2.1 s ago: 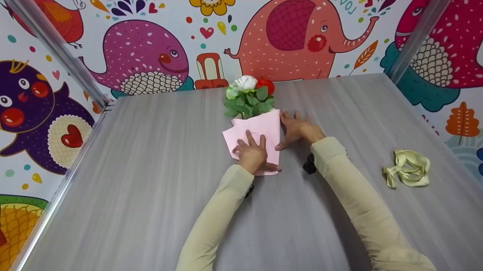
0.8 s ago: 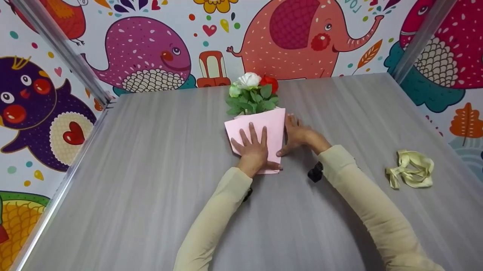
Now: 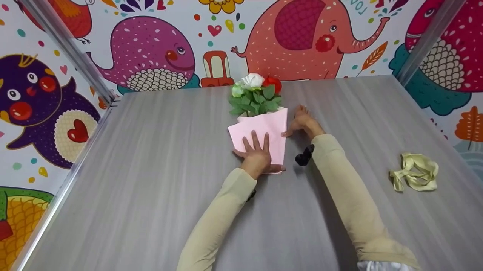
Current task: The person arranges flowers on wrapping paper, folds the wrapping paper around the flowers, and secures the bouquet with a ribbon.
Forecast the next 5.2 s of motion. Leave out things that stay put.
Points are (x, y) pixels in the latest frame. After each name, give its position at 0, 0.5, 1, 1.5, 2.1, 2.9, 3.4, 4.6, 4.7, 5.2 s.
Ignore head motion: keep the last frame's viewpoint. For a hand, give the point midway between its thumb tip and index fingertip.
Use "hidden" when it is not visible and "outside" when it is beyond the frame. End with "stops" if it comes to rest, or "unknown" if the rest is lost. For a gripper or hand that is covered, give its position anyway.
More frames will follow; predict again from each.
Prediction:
flower bouquet wrapped in pink paper: (259, 125) (259, 125) (258, 124) (258, 124) (258, 124) (259, 123) (259, 124) (251, 123) (249, 123) (230, 124)
right hand: (291, 122) (289, 116) (293, 111) (292, 111) (293, 111) (291, 115) (278, 134) (344, 142) (351, 143) (386, 154)

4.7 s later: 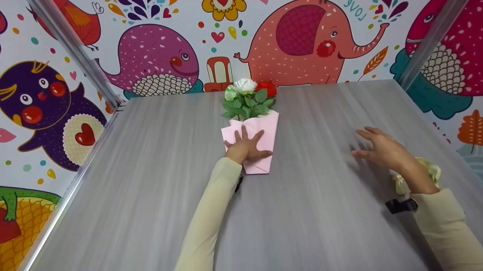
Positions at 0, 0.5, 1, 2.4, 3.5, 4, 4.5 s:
flower bouquet wrapped in pink paper: (251, 126) (232, 127) (203, 130) (165, 133) stops
pale gold satin ribbon: (423, 173) (423, 173) (423, 173) (410, 177) (397, 177) (365, 159) (322, 150)
left hand: (266, 145) (249, 145) (219, 147) (174, 143) (190, 136) (221, 137) (252, 137)
right hand: (352, 146) (387, 157) (406, 167) (408, 177) (404, 167) (365, 147) (322, 139)

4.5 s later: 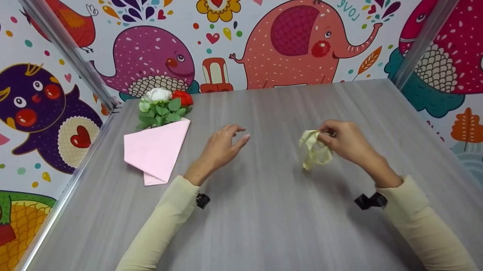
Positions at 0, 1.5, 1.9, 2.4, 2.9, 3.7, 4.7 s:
pale gold satin ribbon: (315, 149) (278, 147) (275, 147) (278, 147) (292, 141) (280, 147) (267, 152)
left hand: (248, 138) (251, 131) (242, 131) (230, 130) (213, 133) (166, 143) (127, 164)
right hand: (317, 139) (284, 138) (285, 143) (293, 144) (305, 148) (326, 156) (366, 156)

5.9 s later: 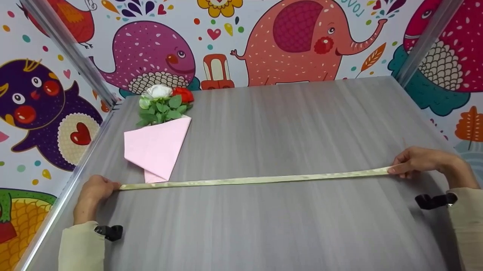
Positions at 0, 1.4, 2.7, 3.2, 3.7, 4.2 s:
left hand: (115, 191) (125, 164) (141, 139) (145, 140) (149, 145) (150, 154)
right hand: (391, 176) (345, 148) (213, 150) (189, 142) (184, 141) (175, 146)

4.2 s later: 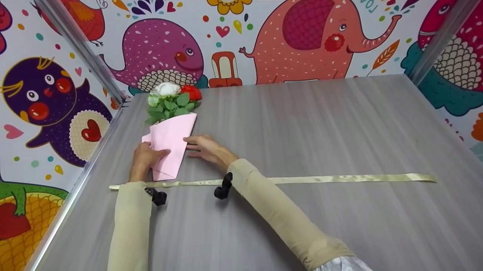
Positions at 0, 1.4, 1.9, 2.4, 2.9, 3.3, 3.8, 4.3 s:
flower bouquet wrapped in pink paper: (171, 130) (184, 131) (186, 132) (190, 126) (193, 129) (194, 129) (199, 125) (206, 126)
left hand: (158, 151) (180, 149) (176, 151) (186, 147) (190, 151) (193, 151) (199, 145) (192, 142)
right hand: (183, 144) (201, 137) (200, 137) (209, 134) (209, 135) (212, 136) (217, 133) (223, 133)

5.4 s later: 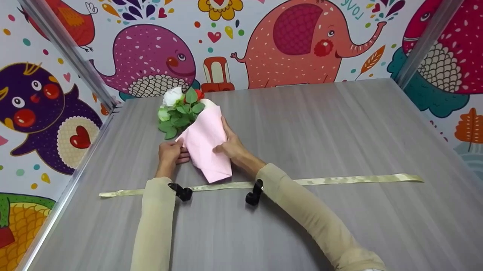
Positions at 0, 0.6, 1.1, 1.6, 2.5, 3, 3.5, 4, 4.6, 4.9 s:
flower bouquet wrapped in pink paper: (199, 132) (201, 132) (202, 132) (202, 132) (221, 110) (239, 99) (253, 93) (274, 91) stops
left hand: (182, 146) (185, 147) (183, 143) (185, 142) (200, 118) (217, 106) (235, 105) (254, 110) (268, 119) (266, 122)
right hand: (218, 137) (220, 137) (221, 137) (222, 136) (238, 130) (252, 129) (264, 128) (277, 131) (285, 130) (290, 128)

